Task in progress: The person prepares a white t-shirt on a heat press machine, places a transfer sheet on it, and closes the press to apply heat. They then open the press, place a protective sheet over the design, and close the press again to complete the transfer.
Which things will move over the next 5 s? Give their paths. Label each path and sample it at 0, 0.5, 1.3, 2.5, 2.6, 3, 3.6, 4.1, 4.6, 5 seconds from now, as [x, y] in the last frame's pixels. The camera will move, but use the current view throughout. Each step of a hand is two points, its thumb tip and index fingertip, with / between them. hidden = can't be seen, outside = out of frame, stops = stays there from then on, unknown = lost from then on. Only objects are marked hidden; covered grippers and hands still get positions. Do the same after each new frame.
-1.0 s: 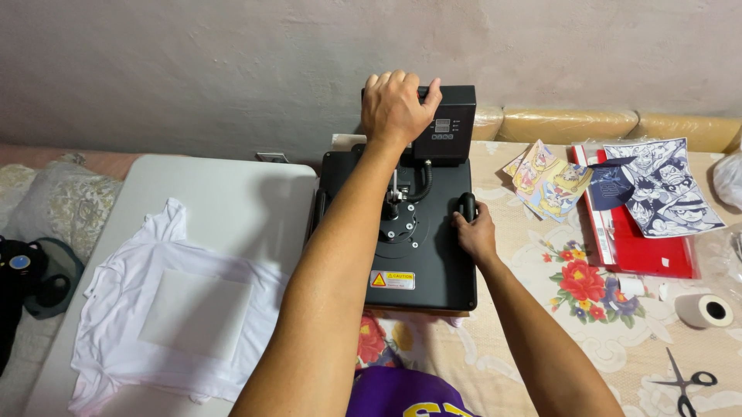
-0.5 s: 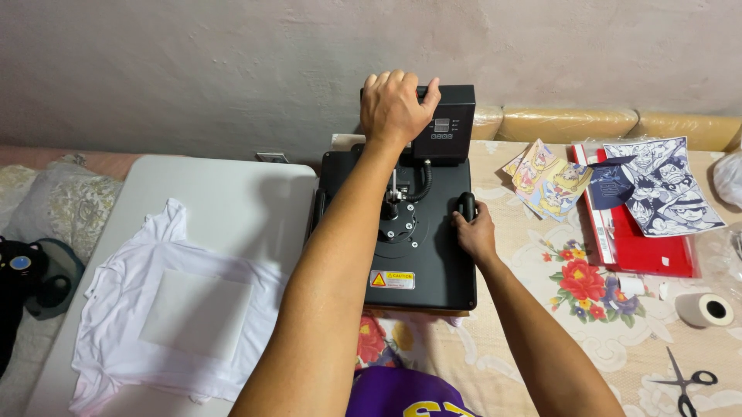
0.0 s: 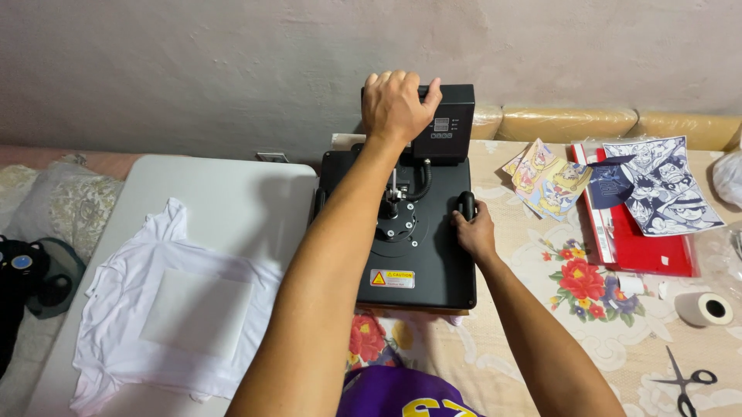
black heat press lever handle: [398, 102] [393, 248] [393, 267] stops
left hand: [437, 81]/[412, 97] [439, 260]/[411, 260] [419, 302]/[404, 304] [425, 294]/[403, 306] stops
right hand: [456, 212]/[467, 203] [452, 218]/[467, 208] [452, 220]/[460, 219] stops

